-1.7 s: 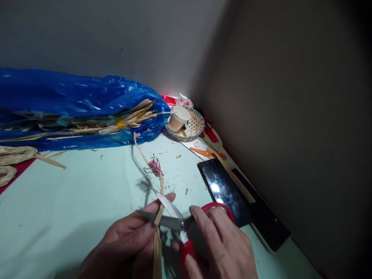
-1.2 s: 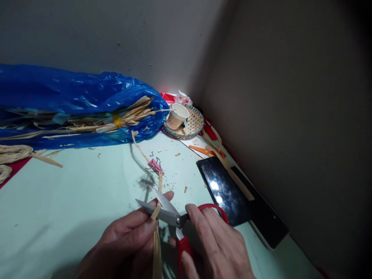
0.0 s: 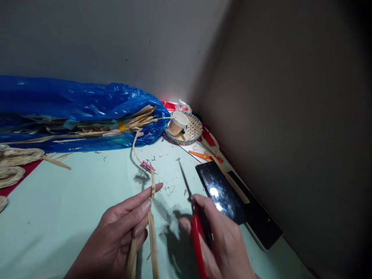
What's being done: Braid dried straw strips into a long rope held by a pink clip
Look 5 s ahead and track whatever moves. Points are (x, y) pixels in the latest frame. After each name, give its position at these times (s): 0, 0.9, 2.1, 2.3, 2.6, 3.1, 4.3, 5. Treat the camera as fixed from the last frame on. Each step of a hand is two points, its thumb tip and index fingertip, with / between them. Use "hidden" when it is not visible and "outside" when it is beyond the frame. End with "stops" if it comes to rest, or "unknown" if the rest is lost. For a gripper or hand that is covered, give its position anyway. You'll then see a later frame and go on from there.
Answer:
red-handled scissors: (194, 211) hidden (190, 177) (190, 177) (190, 177) (170, 170) (187, 171) (187, 171)
braided straw rope: (153, 188) (156, 186) (149, 175) (150, 176) (149, 177) (148, 180) (154, 186) (153, 188)
pink binder clip: (148, 166) (159, 162) (150, 160) (154, 162) (152, 165) (156, 164) stops
left hand: (157, 212)/(157, 187) (152, 198)/(156, 194) (150, 186)/(145, 199) (151, 186)/(147, 197) (150, 187)/(146, 200) (151, 189)/(148, 199) (147, 205)/(149, 218) (151, 228)/(158, 218)
right hand: (187, 220)/(188, 205) (150, 175)/(156, 171) (150, 158)/(150, 153) (157, 158)/(150, 157) (155, 159)/(151, 157) (175, 182)/(168, 181) (153, 202)/(155, 215) (155, 207)/(156, 217)

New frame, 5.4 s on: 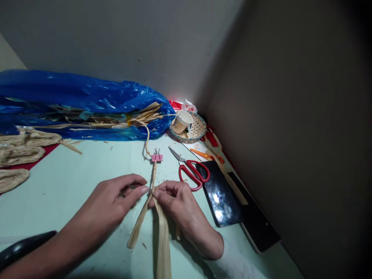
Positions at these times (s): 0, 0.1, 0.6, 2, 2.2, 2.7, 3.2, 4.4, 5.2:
left hand: (151, 192)/(150, 197) (157, 196)/(153, 197) (154, 192)/(147, 202) (155, 202)/(144, 211) (151, 197)/(139, 212) (143, 223)/(156, 233) (157, 193)/(152, 197) (157, 198)/(148, 210) (153, 207)/(150, 207)
right hand: (149, 191)/(152, 204) (147, 191)/(152, 204) (156, 195)/(156, 207) (149, 192)/(155, 211) (151, 193)/(155, 212) (149, 196)/(144, 213) (146, 195)/(147, 220) (145, 221)/(143, 216) (154, 204)/(150, 215)

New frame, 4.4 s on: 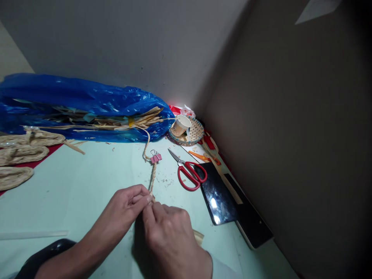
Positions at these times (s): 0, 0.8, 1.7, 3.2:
left hand: (158, 195)/(150, 206) (154, 203)/(151, 204) (148, 207)/(143, 225) (157, 201)/(147, 211)
right hand: (146, 218)/(144, 214) (155, 202)/(151, 211) (149, 197)/(147, 208) (156, 204)/(152, 211)

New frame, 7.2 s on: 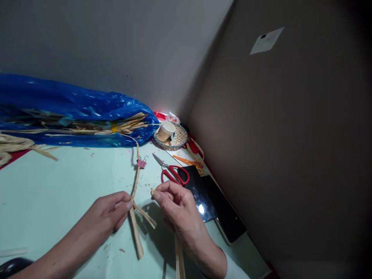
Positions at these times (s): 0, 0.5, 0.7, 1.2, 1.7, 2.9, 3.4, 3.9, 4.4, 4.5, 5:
flat dried straw strip: (178, 246) (169, 264) (173, 262) (166, 263) (160, 254) (118, 261) (133, 266) (159, 260) (154, 265) (154, 267) (159, 263)
right hand: (151, 191)/(157, 200) (142, 202)/(137, 193) (136, 206)/(138, 196) (129, 200)/(132, 197) (128, 200)/(129, 199) (153, 185)/(147, 187) (128, 218)/(132, 221) (142, 208)/(143, 215) (132, 214)/(133, 227) (130, 213)/(135, 227) (132, 213)/(139, 213)

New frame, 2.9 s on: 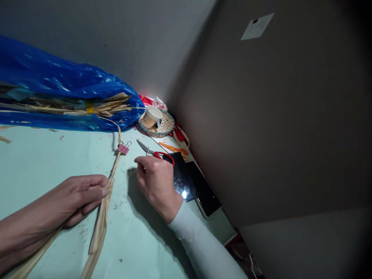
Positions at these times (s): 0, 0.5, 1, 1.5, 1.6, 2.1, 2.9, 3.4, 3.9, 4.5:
flat dried straw strip: (98, 244) (110, 246) (137, 233) (132, 235) (132, 237) (137, 233) (141, 228) (143, 229) (131, 206) (120, 185)
left hand: (114, 190)/(98, 200) (121, 187)/(107, 195) (117, 184)/(110, 194) (116, 184)/(118, 190) (116, 184)/(121, 188) (118, 184)/(118, 185) (117, 184)/(111, 197) (118, 181)/(110, 192) (122, 183)/(108, 196) (120, 185)/(107, 198)
right hand: (136, 169)/(129, 172) (106, 201)/(111, 204) (123, 192)/(124, 199) (111, 197)/(113, 210) (109, 197)/(115, 210) (112, 196)/(120, 196) (106, 194)/(119, 196) (116, 194)/(123, 198) (121, 196)/(123, 206) (123, 186)/(124, 195)

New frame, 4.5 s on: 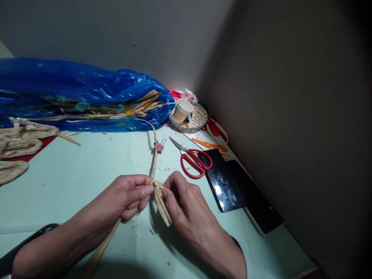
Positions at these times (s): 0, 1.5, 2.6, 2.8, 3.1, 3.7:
flat dried straw strip: (160, 186) hidden hidden hidden hidden (186, 248)
left hand: (160, 186)/(150, 197) (163, 189)/(149, 201) (159, 192)/(151, 215) (155, 195)/(148, 220) (143, 212)/(143, 225) (148, 200)/(148, 210)
right hand: (164, 187)/(166, 197) (167, 188)/(160, 189) (158, 187)/(155, 216) (157, 188)/(159, 212) (156, 189)/(159, 212) (157, 187)/(155, 205)

